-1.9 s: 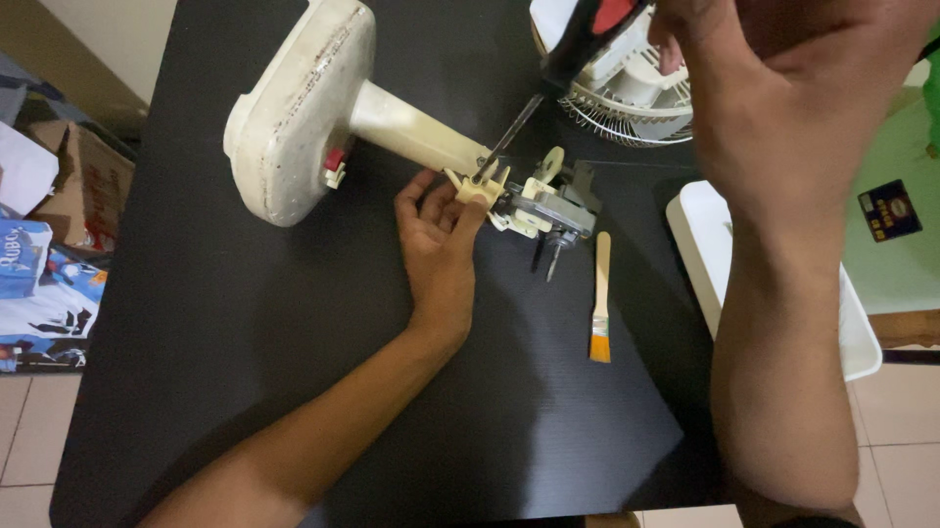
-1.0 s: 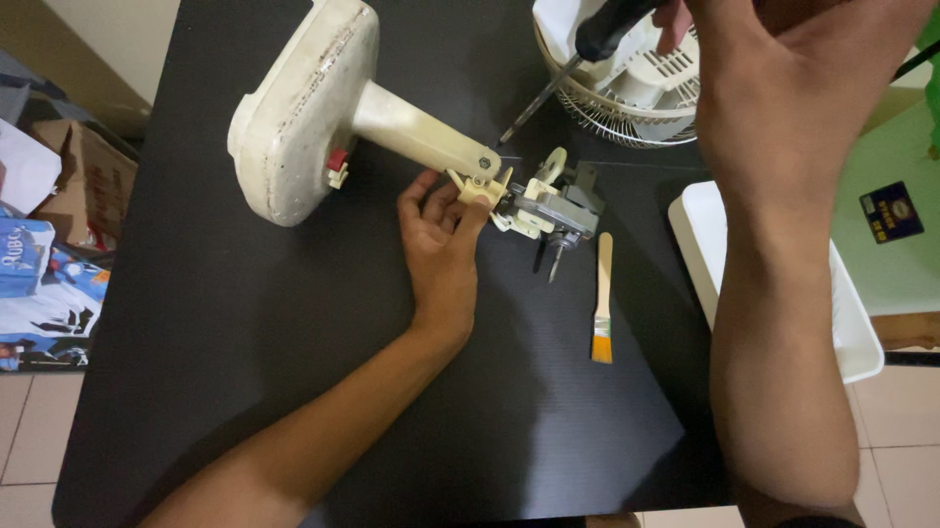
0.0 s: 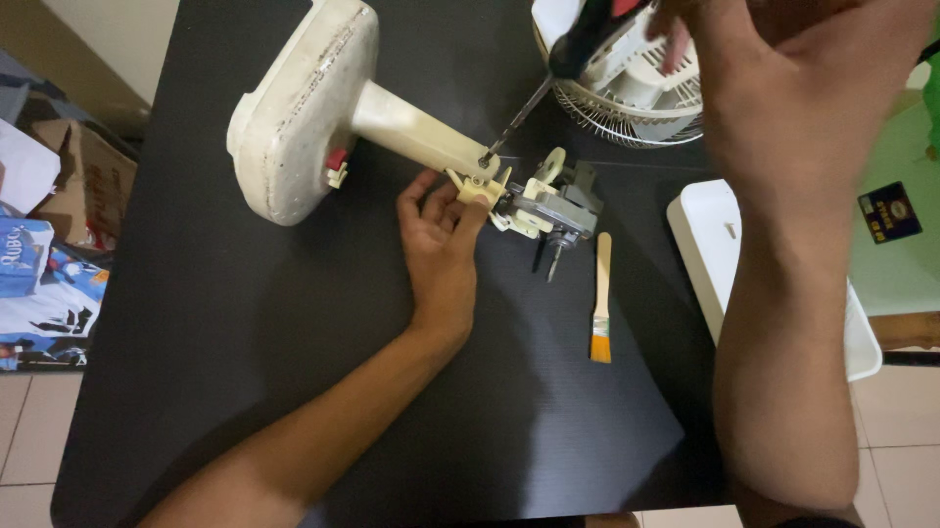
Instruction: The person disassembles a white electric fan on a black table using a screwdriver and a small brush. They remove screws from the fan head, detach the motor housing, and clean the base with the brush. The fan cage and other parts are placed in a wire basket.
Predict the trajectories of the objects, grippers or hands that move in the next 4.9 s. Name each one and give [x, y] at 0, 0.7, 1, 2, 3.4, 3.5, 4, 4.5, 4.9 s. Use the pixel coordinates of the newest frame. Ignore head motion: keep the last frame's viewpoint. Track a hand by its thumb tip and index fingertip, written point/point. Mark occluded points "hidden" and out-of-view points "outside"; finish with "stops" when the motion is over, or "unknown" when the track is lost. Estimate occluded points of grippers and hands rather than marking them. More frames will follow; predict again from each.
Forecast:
black and red screwdriver: [562, 65] [552, 76] [562, 83] [560, 74] [610, 63] [638, 46] [693, 82] [761, 227] [671, 292]
left hand: [482, 199]/[441, 169] [480, 200]/[437, 168] [479, 202]/[439, 171] [481, 201]/[442, 172] [479, 202]/[439, 172] [478, 205]/[438, 173] [478, 203]/[437, 172] [480, 198]/[441, 169] [599, 284]/[593, 268]
right hand: outside [668, 7]/[661, 25] outside/[665, 13] [636, 2]/[629, 5] outside/[708, 25] outside/[742, 15] outside/[761, 14] [726, 120]/[726, 104] [634, 208]/[645, 200]

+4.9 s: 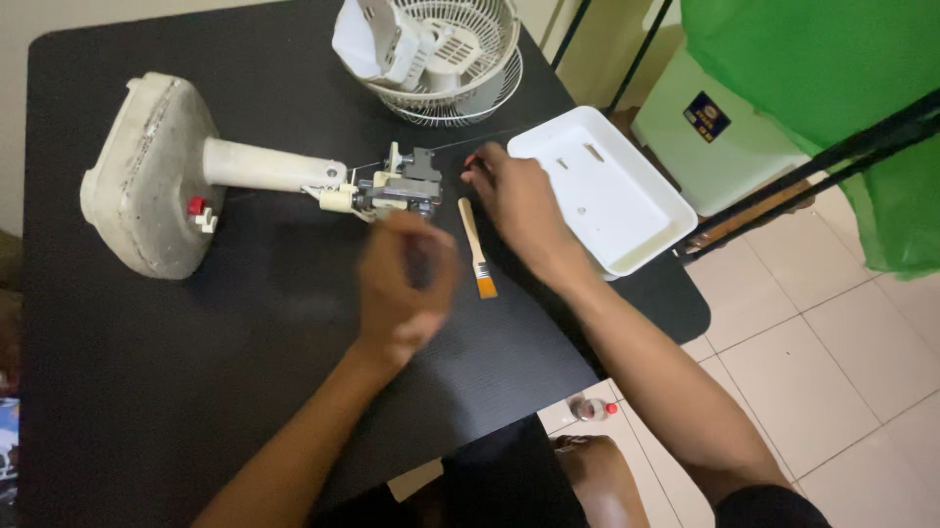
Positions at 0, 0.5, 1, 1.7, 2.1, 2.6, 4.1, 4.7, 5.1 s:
black and red screwdriver: [514, 227] [520, 238] [502, 266] stops
white fan body with exposed motor: [253, 167] [253, 167] [253, 167] [253, 167] [234, 173] [241, 179] stops
small metal nut: [582, 210] [582, 210] hidden hidden [300, 166] [296, 178] hidden hidden hidden
left hand: [446, 239]/[432, 226] [494, 292]/[487, 261] [503, 288]/[494, 251] [351, 209]/[326, 220] [284, 196]/[292, 189] [295, 194]/[312, 186] [300, 190]/[312, 178] [316, 193]/[320, 185] [319, 193]/[314, 181]
right hand: [468, 172]/[476, 162] [470, 182]/[486, 170] [577, 179]/[587, 163] [511, 179]/[509, 164] [325, 157]/[309, 153] [322, 168]/[310, 164] [319, 180]/[325, 185] [341, 160]/[325, 157] [409, 144]/[394, 154]

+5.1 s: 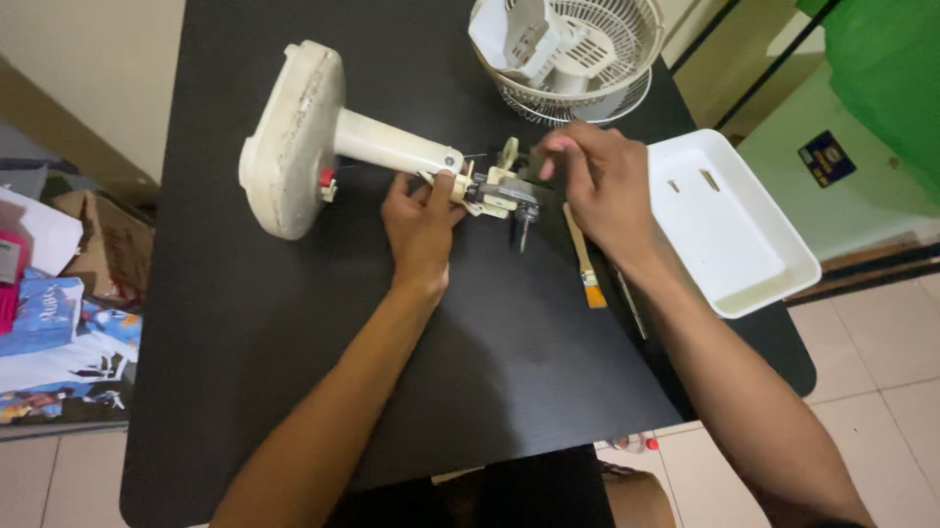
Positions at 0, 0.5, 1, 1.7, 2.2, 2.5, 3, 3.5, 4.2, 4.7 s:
left hand: [447, 170]/[440, 158] [446, 170]/[434, 158] [444, 171]/[440, 158] [457, 151]/[453, 164] [463, 167]/[438, 185] [470, 171]/[438, 180] [467, 168]/[437, 175] [459, 154]/[436, 181] [440, 143]/[460, 148] [463, 160]/[480, 163]
right hand: [558, 134]/[538, 143] [551, 161]/[555, 138] [561, 173]/[576, 168] [558, 225]/[574, 190] [554, 212]/[576, 190] [558, 204]/[576, 186] [564, 195]/[572, 177] [565, 197]/[576, 178] [576, 240]/[585, 203] [565, 219]/[586, 205]

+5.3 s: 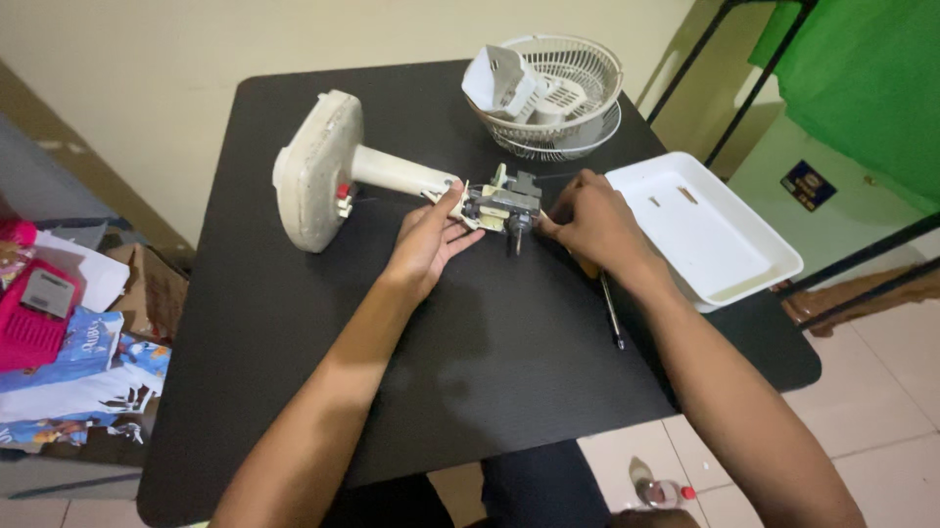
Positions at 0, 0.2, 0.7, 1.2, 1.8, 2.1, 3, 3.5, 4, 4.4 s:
small wooden brush with orange bristles: [570, 246] [570, 246] [570, 203] [577, 162] [580, 164] [590, 173] [537, 183] [544, 184] [593, 186] [579, 188]
left hand: [454, 186]/[473, 198] [454, 189]/[472, 198] [456, 193]/[471, 197] [461, 204]/[471, 190] [467, 200]/[471, 188] [467, 200]/[470, 188] [462, 196]/[469, 188] [462, 198]/[469, 187] [470, 203]/[473, 191] [469, 203]/[470, 190]
right hand: [544, 228]/[557, 218] [544, 228]/[557, 219] [566, 168]/[572, 166] [598, 136]/[596, 133] [606, 148]/[607, 145] [605, 151]/[607, 144] [555, 174]/[539, 174] [559, 170]/[544, 186] [606, 144]/[585, 149] [562, 187]/[591, 135]

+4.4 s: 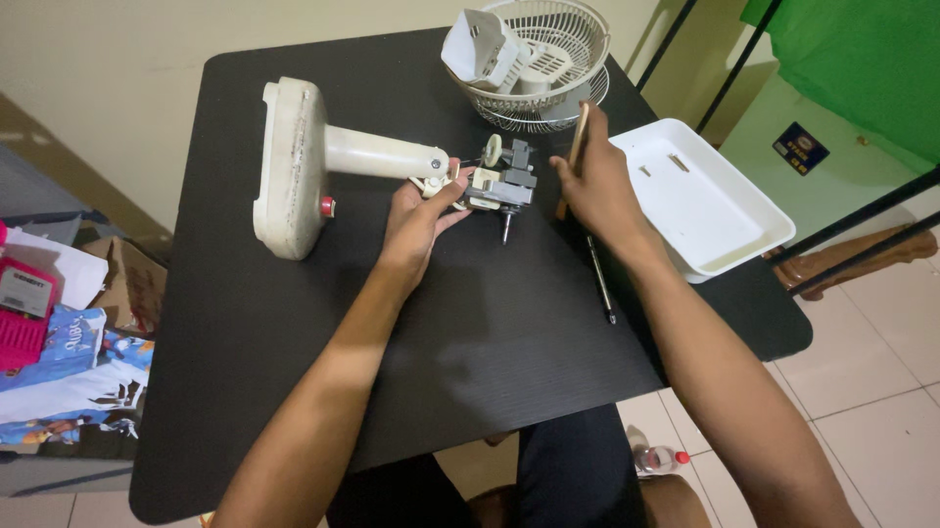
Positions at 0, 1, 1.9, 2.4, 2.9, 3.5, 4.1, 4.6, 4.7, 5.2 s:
small wooden brush with orange bristles: [573, 158] [546, 190] [539, 163] stops
left hand: [457, 179]/[459, 165] [440, 165]/[452, 177] [376, 161]/[361, 153] [368, 156]/[370, 147] [374, 158]/[354, 143] [380, 157]/[350, 141] [382, 157]/[353, 143] [383, 157]/[366, 140] [384, 158]/[369, 139] [357, 146]/[361, 191]
right hand: [555, 159]/[585, 101] [536, 165]/[537, 147] [486, 225]/[493, 143] [488, 225]/[488, 143] [483, 210]/[489, 159] [466, 241]/[487, 172] [458, 258]/[481, 182] [479, 234]/[482, 153] [484, 230]/[490, 148] [473, 243]/[480, 158]

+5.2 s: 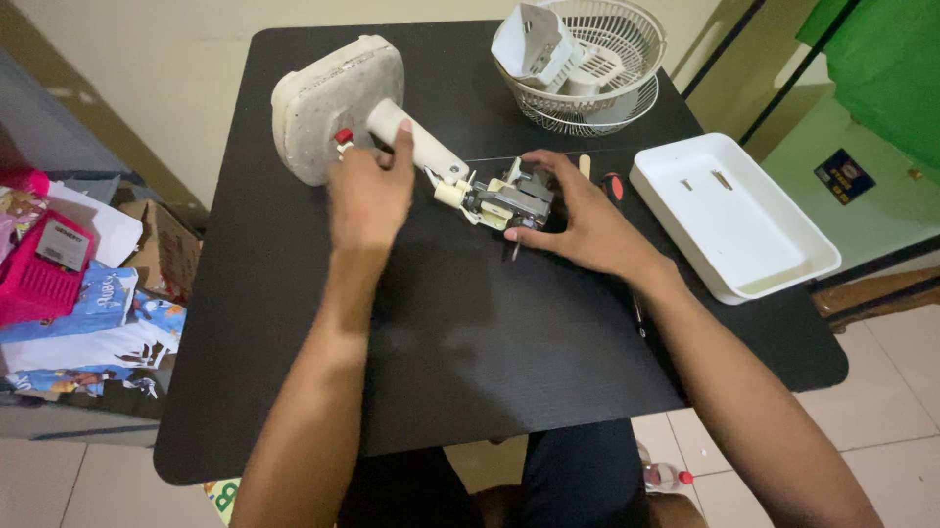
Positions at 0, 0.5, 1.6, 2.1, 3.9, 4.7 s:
small wooden brush with orange bristles: [585, 169] [585, 169] [585, 169] [585, 169] [585, 169] [576, 209]
white fan body with exposed motor: [407, 136] [405, 140] [420, 143] [446, 110] [441, 112] [441, 119]
left hand: [404, 134]/[401, 179] [357, 170]/[284, 107] [349, 148]/[318, 128] [379, 141]/[375, 148] [389, 148]/[370, 150] [435, 184]/[420, 136]
right hand: [511, 240]/[526, 155] [513, 288]/[522, 157] [530, 250]/[546, 159] [561, 28]/outside unknown

